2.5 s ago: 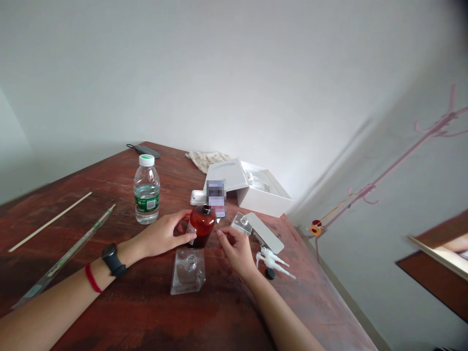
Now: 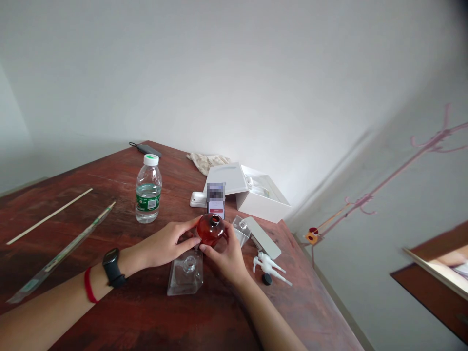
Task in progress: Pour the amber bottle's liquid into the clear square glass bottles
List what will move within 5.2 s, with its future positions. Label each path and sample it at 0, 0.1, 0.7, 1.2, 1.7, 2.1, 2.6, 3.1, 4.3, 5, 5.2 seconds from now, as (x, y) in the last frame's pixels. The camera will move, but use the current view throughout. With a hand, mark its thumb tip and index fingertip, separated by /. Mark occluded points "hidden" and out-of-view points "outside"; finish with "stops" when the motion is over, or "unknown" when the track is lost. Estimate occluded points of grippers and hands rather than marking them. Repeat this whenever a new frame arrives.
left hand: (202, 240)/(210, 221) (202, 240)/(210, 222) (201, 240)/(209, 220) (202, 239)/(209, 219) (201, 240)/(209, 217) (199, 237)/(206, 219) (197, 235)/(203, 220) (192, 236)/(198, 223) (183, 241)/(194, 228) (176, 322)/(200, 246) (177, 318)/(199, 245)

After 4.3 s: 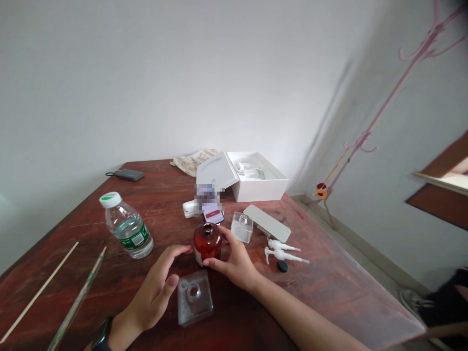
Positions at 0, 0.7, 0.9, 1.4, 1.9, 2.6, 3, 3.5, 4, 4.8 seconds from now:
amber glass bottle: (208, 245) (209, 243) (209, 245) (219, 240) (230, 247) (248, 275) (243, 275) (234, 273) (234, 273) (234, 277)
clear square glass bottle: (195, 297) (195, 297) (195, 297) (191, 270) (192, 274) (197, 288) (199, 285) (196, 277) (195, 274) (194, 278)
left hand: (177, 275)/(190, 249) outside/(201, 266) outside/(200, 265) (194, 294)/(188, 253) (198, 297)/(192, 255) (205, 318)/(201, 265) (205, 317)/(203, 267) (203, 307)/(197, 258) (200, 302)/(198, 253) (201, 302)/(197, 245)
right hand: (202, 265)/(213, 228) (204, 266)/(214, 228) (203, 266)/(215, 228) (212, 257)/(222, 226) (223, 252)/(233, 220) (242, 301)/(243, 244) (241, 307)/(235, 248) (234, 305)/(225, 249) stops

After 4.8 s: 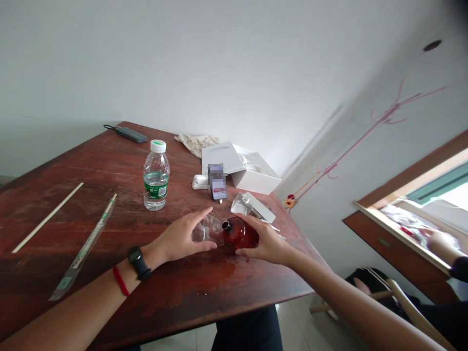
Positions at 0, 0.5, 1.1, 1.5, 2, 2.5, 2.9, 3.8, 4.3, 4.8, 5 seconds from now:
right hand: (237, 253)/(234, 215) (238, 252)/(234, 215) (241, 248)/(231, 214) (242, 246)/(230, 217) stops

